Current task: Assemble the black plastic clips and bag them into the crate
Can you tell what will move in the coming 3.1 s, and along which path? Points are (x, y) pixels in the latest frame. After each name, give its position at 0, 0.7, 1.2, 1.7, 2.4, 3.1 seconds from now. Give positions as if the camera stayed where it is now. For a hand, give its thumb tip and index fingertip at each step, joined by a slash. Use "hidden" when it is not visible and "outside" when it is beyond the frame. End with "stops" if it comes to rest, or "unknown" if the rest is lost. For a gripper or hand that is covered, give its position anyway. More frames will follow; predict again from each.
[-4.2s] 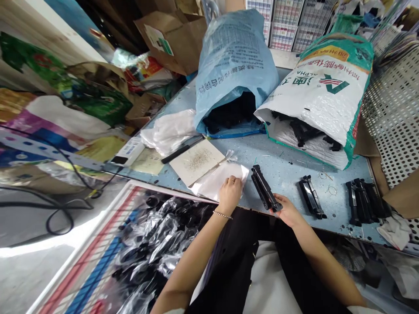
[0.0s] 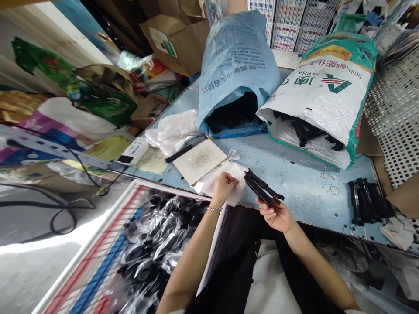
bundle of black plastic clips: (263, 188) (259, 190) (261, 189) (254, 193) (262, 205) (261, 186)
small clear plastic bag: (230, 181) (231, 181) (230, 182) (234, 184) (239, 193) (260, 188)
left hand: (238, 181)/(231, 180) (241, 183)/(234, 180) (234, 183)/(234, 183) (237, 196)/(249, 183) (244, 208)/(258, 196) (263, 219)/(281, 209)
right hand: (269, 200)/(257, 199) (266, 200)/(255, 200) (266, 199)/(256, 198) (258, 201)/(250, 202) (268, 211)/(259, 214) (269, 202)/(268, 199)

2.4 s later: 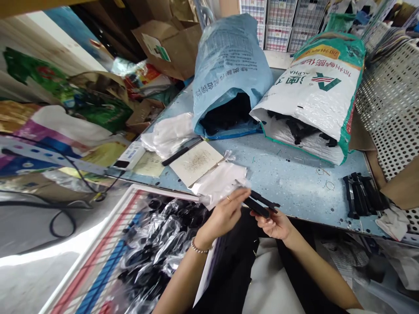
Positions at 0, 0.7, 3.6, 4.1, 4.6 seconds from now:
bundle of black plastic clips: (257, 201) (256, 184) hidden hidden hidden
small clear plastic bag: (234, 192) (256, 185) hidden hidden hidden
heap of black plastic clip parts: hidden hidden (297, 143) (302, 148) (294, 153)
left hand: (240, 206)/(253, 194) (259, 216)/(276, 205) (290, 137)/(291, 128) (287, 181)/(294, 175) (296, 184)/(298, 171)
right hand: (264, 209)/(256, 212) (265, 199)/(264, 197) (304, 138)/(300, 140) (318, 152)/(310, 154) (321, 187)/(311, 186)

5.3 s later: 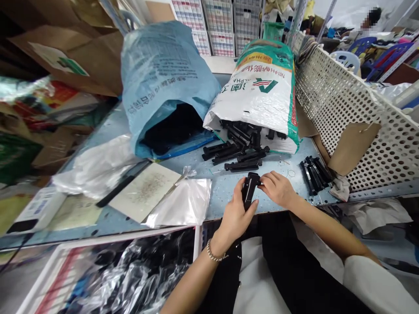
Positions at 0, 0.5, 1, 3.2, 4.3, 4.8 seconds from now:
handful of black plastic clips: (249, 190) (243, 189) (237, 192) (212, 192) (230, 185) (240, 178)
left hand: (254, 201)/(242, 177) (249, 196)/(240, 177) (243, 194)/(231, 178) (214, 187)/(212, 184) (237, 185)/(231, 173) unknown
right hand: (259, 185)/(258, 184) (254, 187)/(253, 202) (245, 205)/(249, 221) (246, 167)/(242, 167) (242, 205)/(246, 202) (247, 158)/(250, 156)

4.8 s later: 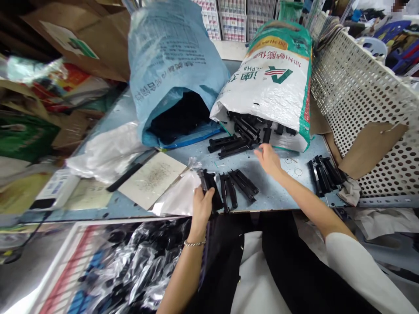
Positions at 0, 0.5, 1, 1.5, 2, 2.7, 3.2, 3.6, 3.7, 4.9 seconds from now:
handful of black plastic clips: (245, 175) (255, 168) (256, 189) (240, 187) (230, 187) hidden hidden hidden hidden hidden
bundle of black plastic clips: hidden hidden hidden hidden hidden (225, 135) (249, 188) (238, 176) (237, 177) (225, 187)
right hand: (254, 155)/(257, 152) (270, 173)/(266, 186) (263, 166)/(262, 171) (249, 209)/(249, 213) (269, 186)/(268, 181) (272, 178)/(269, 178) (260, 177)/(257, 176) (251, 191)/(254, 193) (247, 198)/(252, 197) (231, 211)/(231, 197)

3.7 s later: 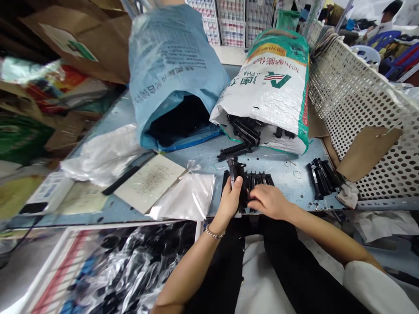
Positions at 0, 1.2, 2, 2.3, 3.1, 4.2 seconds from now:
bundle of black plastic clips: (236, 179) (224, 189) (194, 174) (192, 172) (201, 169) (212, 204)
small clear plastic bag: hidden hidden (181, 198) (179, 201) (166, 211) (189, 200)
left hand: (241, 175)/(243, 179) (217, 191)/(217, 183) (192, 197)/(188, 198) (190, 202)/(183, 202) (169, 214)/(165, 213) (191, 204)/(192, 201)
right hand: (246, 200)/(251, 199) (231, 213)/(230, 199) (201, 182)/(197, 190) (197, 184)/(196, 187) (204, 182)/(204, 183) (227, 204)/(218, 219)

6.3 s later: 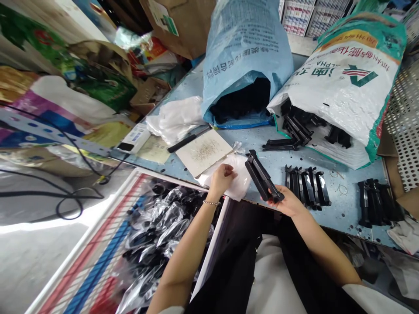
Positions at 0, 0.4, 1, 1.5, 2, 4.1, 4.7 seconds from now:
bundle of black plastic clips: (263, 177) (250, 187) (206, 221) hidden hidden hidden hidden
small clear plastic bag: (229, 174) (232, 177) (205, 215) (185, 208) hidden hidden hidden
bundle of black plastic clips: (293, 183) (293, 183) (293, 183) (290, 185) (284, 183) hidden hidden
bundle of black plastic clips: (307, 188) (307, 188) (307, 188) (307, 188) (307, 188) (292, 190) (283, 183)
left hand: (235, 173)/(232, 170) (225, 175)/(233, 167) (211, 222)/(215, 208) (198, 205)/(199, 206) (236, 175)/(234, 179) unknown
right hand: (267, 190)/(265, 193) (256, 194)/(253, 196) (275, 192)/(268, 184) (292, 191)/(293, 183) (289, 193)/(288, 186) (294, 195)/(298, 186) (284, 195)/(282, 197)

